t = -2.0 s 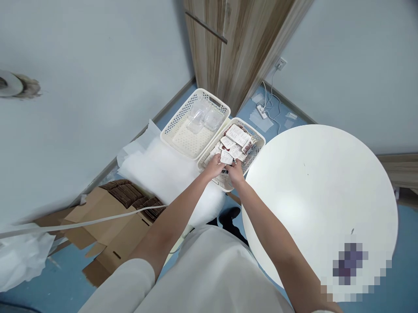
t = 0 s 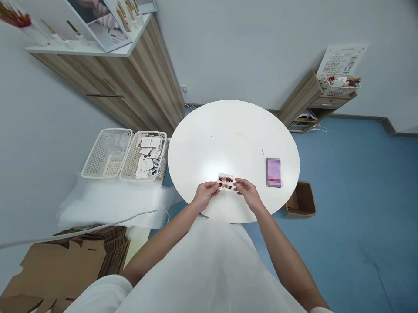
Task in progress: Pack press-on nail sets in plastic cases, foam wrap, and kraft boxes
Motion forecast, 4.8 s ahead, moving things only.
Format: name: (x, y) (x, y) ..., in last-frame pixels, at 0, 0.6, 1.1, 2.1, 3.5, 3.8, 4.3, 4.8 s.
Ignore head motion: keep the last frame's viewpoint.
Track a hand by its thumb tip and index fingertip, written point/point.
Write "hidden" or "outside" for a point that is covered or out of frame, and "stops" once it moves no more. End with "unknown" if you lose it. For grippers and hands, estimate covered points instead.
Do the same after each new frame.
card of red press-on nails: (226, 183) (227, 187) (230, 189) (200, 175) (180, 157) stops
left hand: (220, 185)/(220, 184) (221, 194)/(219, 180) (223, 197)/(225, 179) (194, 184)/(196, 168) (175, 162)/(176, 153) (175, 162)/(177, 154) (175, 164)/(176, 153) (167, 200)/(166, 191)
right hand: (238, 185)/(236, 180) (236, 185)/(236, 182) (237, 193)/(236, 181) (206, 183)/(207, 168) (185, 164)/(186, 153) (185, 164)/(187, 154) (189, 168)/(193, 157) (201, 195)/(197, 188)

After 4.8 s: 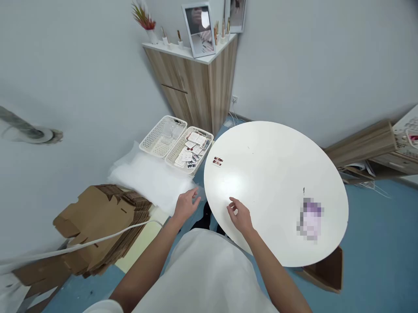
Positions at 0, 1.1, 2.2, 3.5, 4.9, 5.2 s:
clear hinged plastic case: hidden hidden (166, 134) (194, 202) (269, 220) (268, 220)
left hand: (199, 198)/(199, 189) (156, 179)/(153, 169) (150, 133)/(160, 136) (184, 199)/(186, 191) (266, 218)/(266, 215) (262, 219)/(264, 212)
right hand: (231, 209)/(229, 200) (173, 176)/(174, 172) (170, 136)/(167, 128) (200, 209)/(207, 201) (267, 237)/(270, 221) (268, 235)/(270, 221)

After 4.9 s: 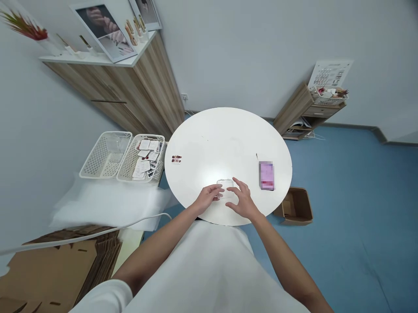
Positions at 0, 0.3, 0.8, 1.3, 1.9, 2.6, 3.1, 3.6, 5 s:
clear hinged plastic case: (225, 190) (225, 190) (225, 190) (227, 192) (234, 192) (233, 190) (231, 191) (230, 192) (228, 188)
left hand: (221, 189)/(223, 187) (218, 191)/(221, 185) (221, 204)/(222, 179) (224, 206)/(226, 184) (232, 208)/(230, 185) (227, 193)/(225, 189) (226, 196)/(225, 192) (225, 195)/(224, 191) (208, 193)/(207, 184)
right hand: (228, 204)/(227, 190) (228, 202)/(227, 190) (229, 202)/(228, 191) (232, 205)/(231, 193) (238, 204)/(239, 191) (241, 196)/(238, 186) (242, 172)/(235, 177) (242, 195)/(239, 190) (229, 193)/(233, 183)

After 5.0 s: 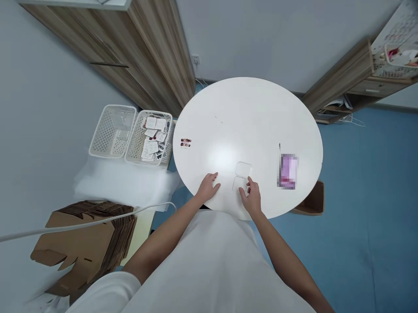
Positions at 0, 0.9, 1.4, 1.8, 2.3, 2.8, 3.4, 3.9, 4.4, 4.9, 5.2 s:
card of red press-on nails: (185, 143) (185, 143) (186, 143) (195, 151) (237, 187) (242, 185) (241, 184) (241, 185) (242, 186) (244, 195) (242, 196)
clear hinged plastic case: (240, 180) (242, 178) (242, 178) (242, 178) (242, 178) (242, 178) (242, 178) (241, 181) (242, 182) (243, 190) (242, 191)
left hand: (219, 184)/(218, 174) (183, 148)/(184, 138) (182, 147)/(184, 137) (190, 156)/(192, 144) (231, 193)/(234, 179) (235, 191)/(238, 179) (234, 191)/(238, 178) (232, 189)/(229, 177) (237, 189)/(237, 185) (237, 193)/(234, 189) (234, 194)/(232, 189)
right hand: (242, 188)/(248, 177) (191, 149)/(193, 138) (192, 148)/(193, 139) (200, 158)/(201, 144) (241, 194)/(244, 180) (244, 193)/(247, 179) (244, 193)/(247, 180) (251, 191)/(252, 178) (249, 188)/(247, 181) (252, 195)/(251, 187) (255, 186)/(250, 184)

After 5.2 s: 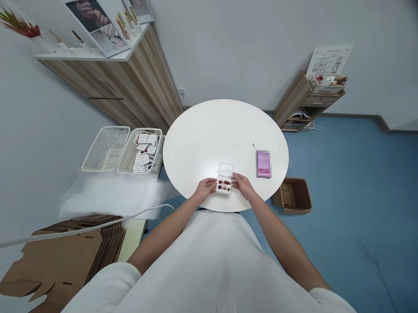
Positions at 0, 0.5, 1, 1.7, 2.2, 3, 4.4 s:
card of red press-on nails: (224, 185) (220, 191) (219, 186) (218, 185) (217, 184) (213, 181) (207, 176)
clear hinged plastic case: (224, 182) (221, 187) (220, 186) (218, 184) (217, 183) (213, 180) (207, 176)
left hand: (218, 184)/(216, 182) (213, 189)/(214, 185) (212, 185)/(214, 183) (212, 191)/(214, 192) (212, 189)/(211, 187) (208, 184)/(208, 184) (203, 184)/(200, 170)
right hand: (234, 175)/(231, 176) (229, 182)/(230, 177) (227, 188)/(229, 179) (225, 191)/(227, 185) (223, 190)/(226, 187) (217, 193)/(222, 179) (212, 185)/(211, 175)

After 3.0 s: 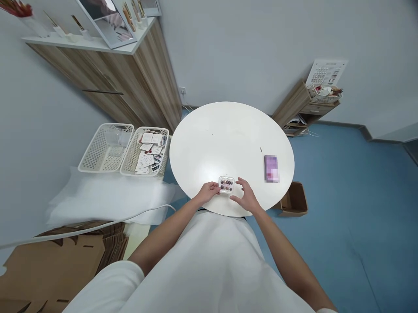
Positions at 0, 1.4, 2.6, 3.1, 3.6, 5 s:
card of red press-on nails: (226, 185) (219, 180) (182, 156) stops
clear hinged plastic case: (226, 184) (219, 180) (182, 156) stops
left hand: (222, 188)/(220, 188) (215, 187)/(212, 173) (178, 170)/(175, 158) (137, 211)/(134, 205) (122, 215)/(129, 214) (134, 209)/(139, 198)
right hand: (231, 198)/(235, 183) (225, 189)/(223, 179) (186, 163)/(187, 153) (150, 200)/(145, 197) (145, 210)/(141, 204) (152, 182)/(140, 179)

